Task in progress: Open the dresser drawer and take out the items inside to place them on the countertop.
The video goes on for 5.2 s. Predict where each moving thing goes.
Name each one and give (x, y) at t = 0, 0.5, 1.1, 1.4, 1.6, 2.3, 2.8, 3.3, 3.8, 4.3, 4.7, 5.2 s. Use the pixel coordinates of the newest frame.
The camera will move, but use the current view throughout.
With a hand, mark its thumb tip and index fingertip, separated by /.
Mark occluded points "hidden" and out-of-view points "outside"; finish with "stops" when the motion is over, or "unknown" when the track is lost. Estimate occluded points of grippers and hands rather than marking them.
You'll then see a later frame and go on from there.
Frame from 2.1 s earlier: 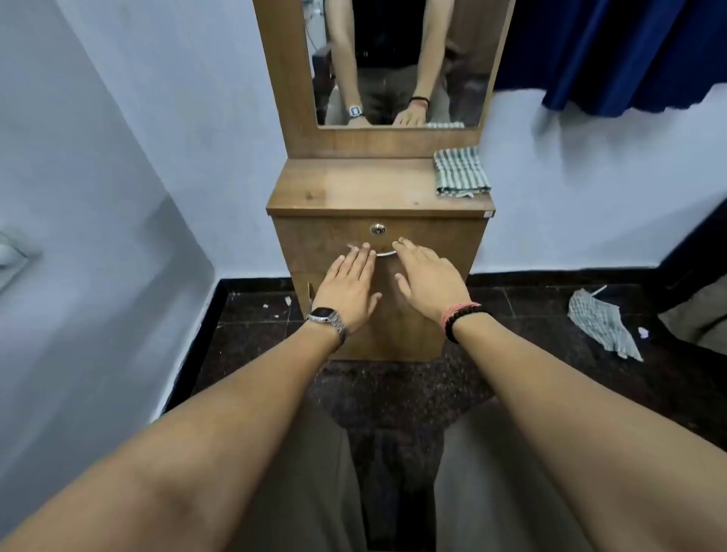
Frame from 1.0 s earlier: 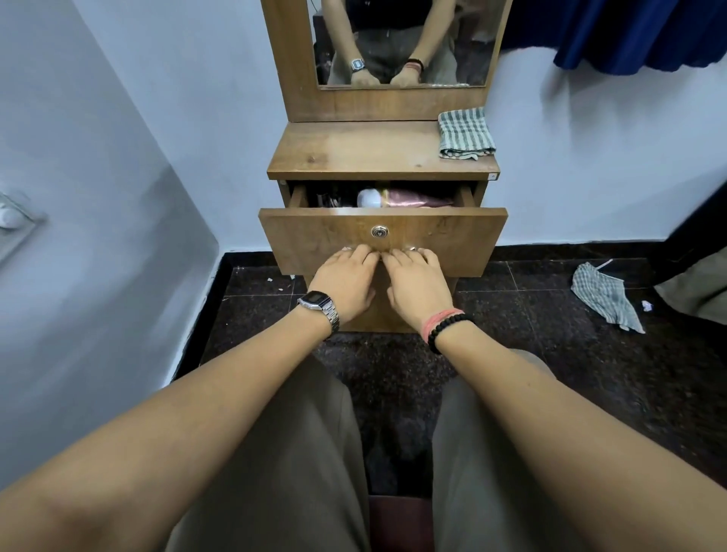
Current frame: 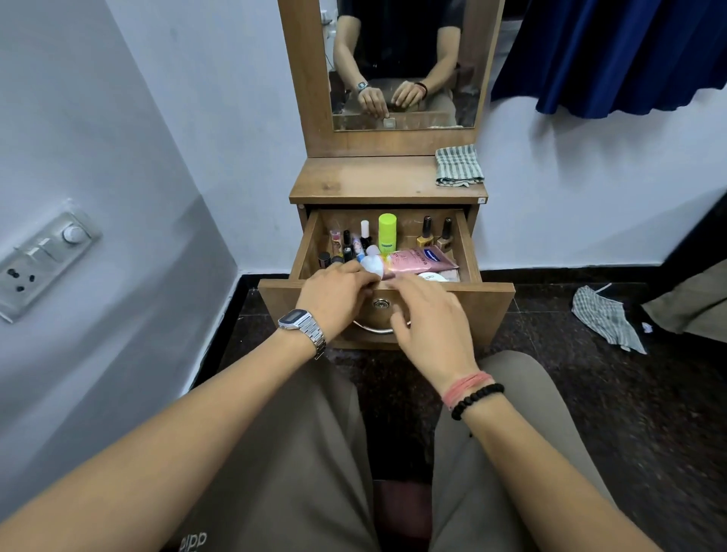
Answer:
pink lotion tube: (411, 263) (411, 263) (411, 263) (411, 263) (424, 255) (427, 215) (389, 160) (355, 161) (345, 158) (337, 156) stops
clear plastic case of false nails: (449, 275) (449, 275) (449, 275) (449, 275) (449, 275) (449, 275) (449, 275) (449, 275) (449, 275) (449, 275) (449, 275) (418, 282)
left hand: (370, 285)/(378, 272) (374, 300)/(376, 286) (387, 280)/(375, 281) (401, 270)/(394, 248) (408, 282)/(398, 254) (396, 247)/(398, 218) (361, 178)/(368, 152) (331, 171)/(341, 148) (318, 163)/(327, 141) (426, 239)/(431, 240) (412, 268)/(416, 267) (419, 275)/(422, 270)
right hand: (397, 306)/(389, 280) (407, 316)/(408, 286) (408, 323)/(410, 289) (409, 323)/(410, 293) (410, 323)/(412, 289) (408, 328)/(413, 296) (402, 329)/(409, 296) (400, 336)/(407, 299) (400, 338)/(407, 301) (402, 316)/(408, 295) (416, 266)/(418, 286) (423, 292)/(425, 278)

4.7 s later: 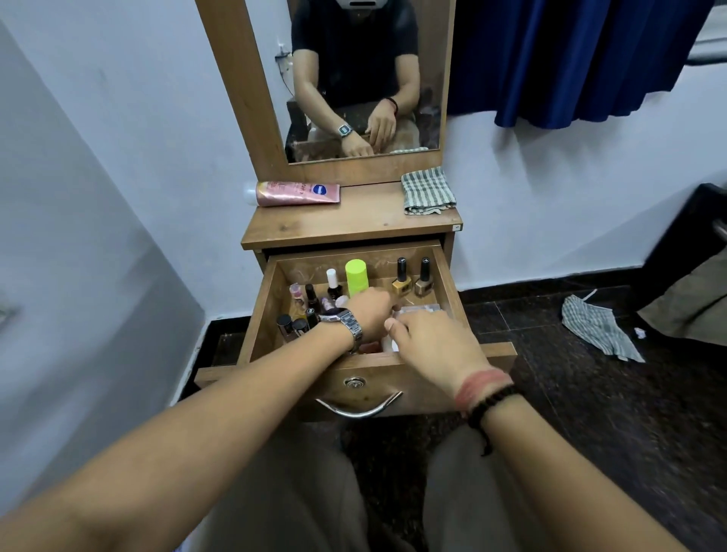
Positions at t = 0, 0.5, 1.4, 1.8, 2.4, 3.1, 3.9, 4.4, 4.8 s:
clear plastic case of false nails: (417, 313) (394, 335) (414, 310) (410, 301) (322, 230) (263, 225) (262, 217) (264, 219) (273, 219)
left hand: (388, 314)/(392, 310) (397, 320)/(399, 311) (399, 301)/(399, 288) (399, 286)/(402, 273) (305, 230)/(303, 234) (266, 233)/(248, 227) (273, 227)/(250, 215) (268, 237)/(237, 217) (262, 246)/(250, 228)
right hand: (389, 318)/(395, 339) (402, 343)/(404, 323) (411, 338)/(413, 320) (419, 335)/(422, 321) (414, 333)/(419, 318) (409, 333)/(413, 324) (363, 302)/(364, 300) (402, 339)/(398, 317) (411, 344)/(413, 328)

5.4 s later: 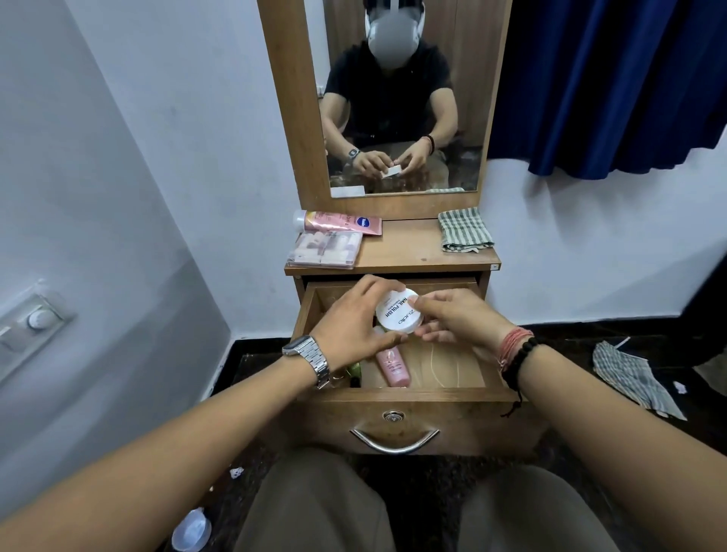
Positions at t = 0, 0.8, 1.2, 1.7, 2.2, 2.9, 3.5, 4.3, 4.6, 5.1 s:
round white jar: (399, 311) (327, 238) (328, 236) (319, 235) stops
lime green bottle: (394, 313) (394, 313) (394, 313) (394, 313) (395, 320) (371, 232) (372, 227) (362, 223) stops
pink bottle with pale cap: (392, 363) (392, 363) (392, 363) (392, 363) (392, 363) (392, 363) (392, 363) (384, 352) (388, 359) (391, 236)
left hand: (407, 335)/(402, 286) (326, 242)/(323, 234) (339, 262)/(334, 245) (397, 297)/(401, 274) (392, 321)/(397, 295) (373, 225)/(367, 204) (369, 222)/(368, 203) (346, 318)/(364, 316) (346, 321)/(361, 319) (346, 320)/(354, 316)
right hand: (406, 299)/(406, 310) (406, 348)/(395, 346) (408, 349)/(397, 348) (402, 362)/(389, 362) (398, 364)/(392, 367) (395, 368)/(387, 367) (389, 368)/(387, 368) (384, 357)/(396, 350) (401, 381)/(408, 363) (379, 257)/(393, 241)

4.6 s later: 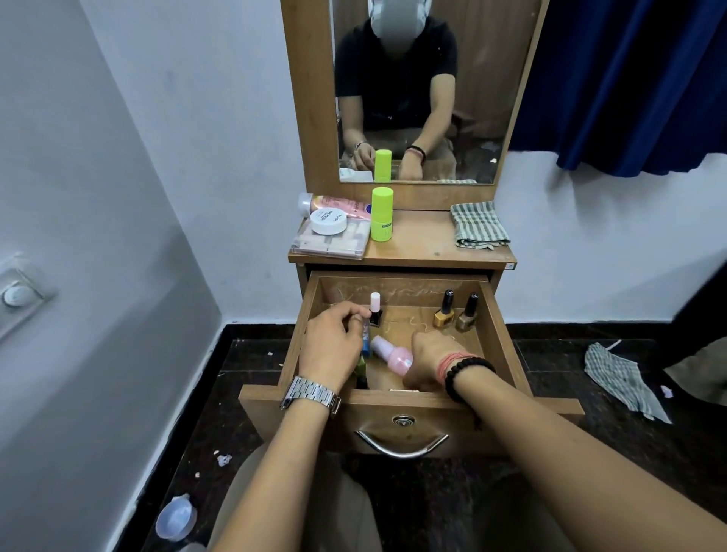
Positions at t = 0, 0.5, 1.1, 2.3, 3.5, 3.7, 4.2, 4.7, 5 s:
pink bottle with pale cap: (395, 356) (407, 227) (384, 220) stops
green nail polish: (360, 369) hidden hidden (357, 361) (422, 208) (411, 202) (405, 205) stops
left hand: (355, 315)/(371, 314) (356, 314)/(364, 310) (353, 315)/(366, 312) (311, 323)/(325, 291) (329, 314)/(343, 303) (331, 313)/(345, 304) (331, 315)/(346, 303) (327, 316)/(347, 304) (322, 318)/(346, 302)
right hand: (408, 379)/(415, 361) (393, 249)/(408, 232) (377, 243)/(385, 228) (352, 336)/(356, 332) (428, 191)/(426, 178) (417, 184)/(413, 175) (414, 186)/(406, 178) (402, 238)/(402, 249) (458, 294)/(444, 294)

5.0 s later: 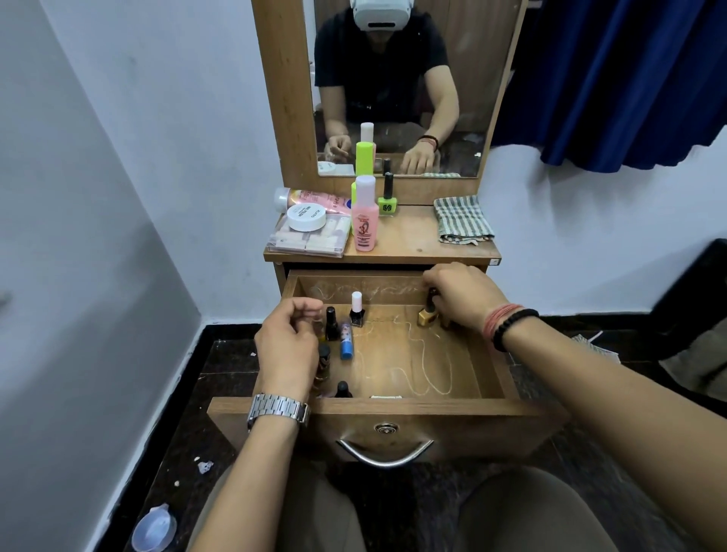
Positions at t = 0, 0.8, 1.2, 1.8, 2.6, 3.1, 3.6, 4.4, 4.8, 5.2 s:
yellow nail polish: (427, 312) (420, 221) (397, 206) (389, 209) stops
beige nail polish: (450, 313) (450, 313) (450, 313) (450, 313) (450, 317) (426, 232) (416, 197) stops
right hand: (442, 292)/(427, 292) (427, 202)/(425, 180) (408, 189)/(403, 171) (406, 184)/(402, 172) (457, 308)/(447, 304) (434, 212)/(432, 205) (424, 178)/(413, 171) (451, 168)/(440, 159) (381, 306)/(354, 284) (372, 308)/(358, 302)

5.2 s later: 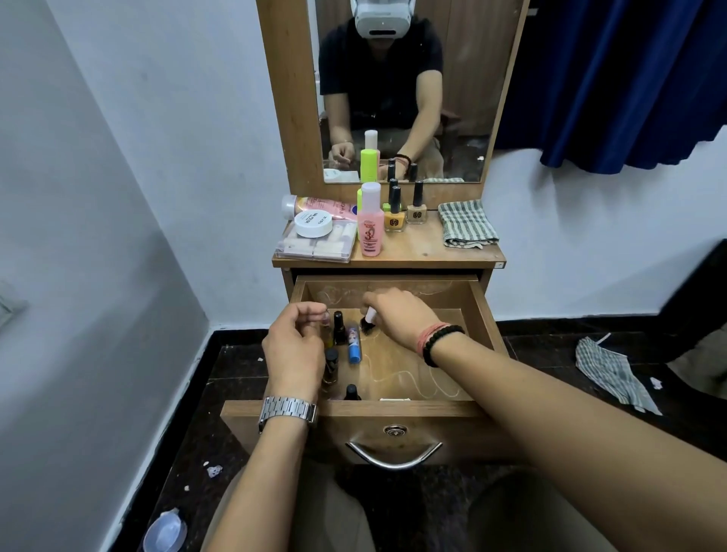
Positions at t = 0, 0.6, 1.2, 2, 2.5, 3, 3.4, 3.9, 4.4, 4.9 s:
dark nail polish with white cap: (368, 321) (433, 219) (425, 218) stops
clear nail polish with black cap: hidden hidden hidden hidden (332, 371) (333, 369) (338, 365) (433, 226) (419, 224) (405, 229)
left hand: (304, 325)/(323, 308) (305, 326)/(325, 307) (307, 329)/(326, 311) (307, 326)/(328, 310) (293, 321)/(301, 298) (313, 356)/(338, 334) (330, 351)/(347, 338) (419, 217)/(421, 206) (405, 199)/(410, 200) (405, 195)/(408, 198)
right hand: (379, 311)/(365, 306) (439, 209)/(433, 201) (430, 204)/(432, 190) (426, 199)/(429, 188) (392, 334)/(389, 333) (387, 362)/(396, 369) (389, 364)/(393, 369) (390, 367)/(390, 362) (388, 366)/(391, 358) (388, 364)/(390, 356)

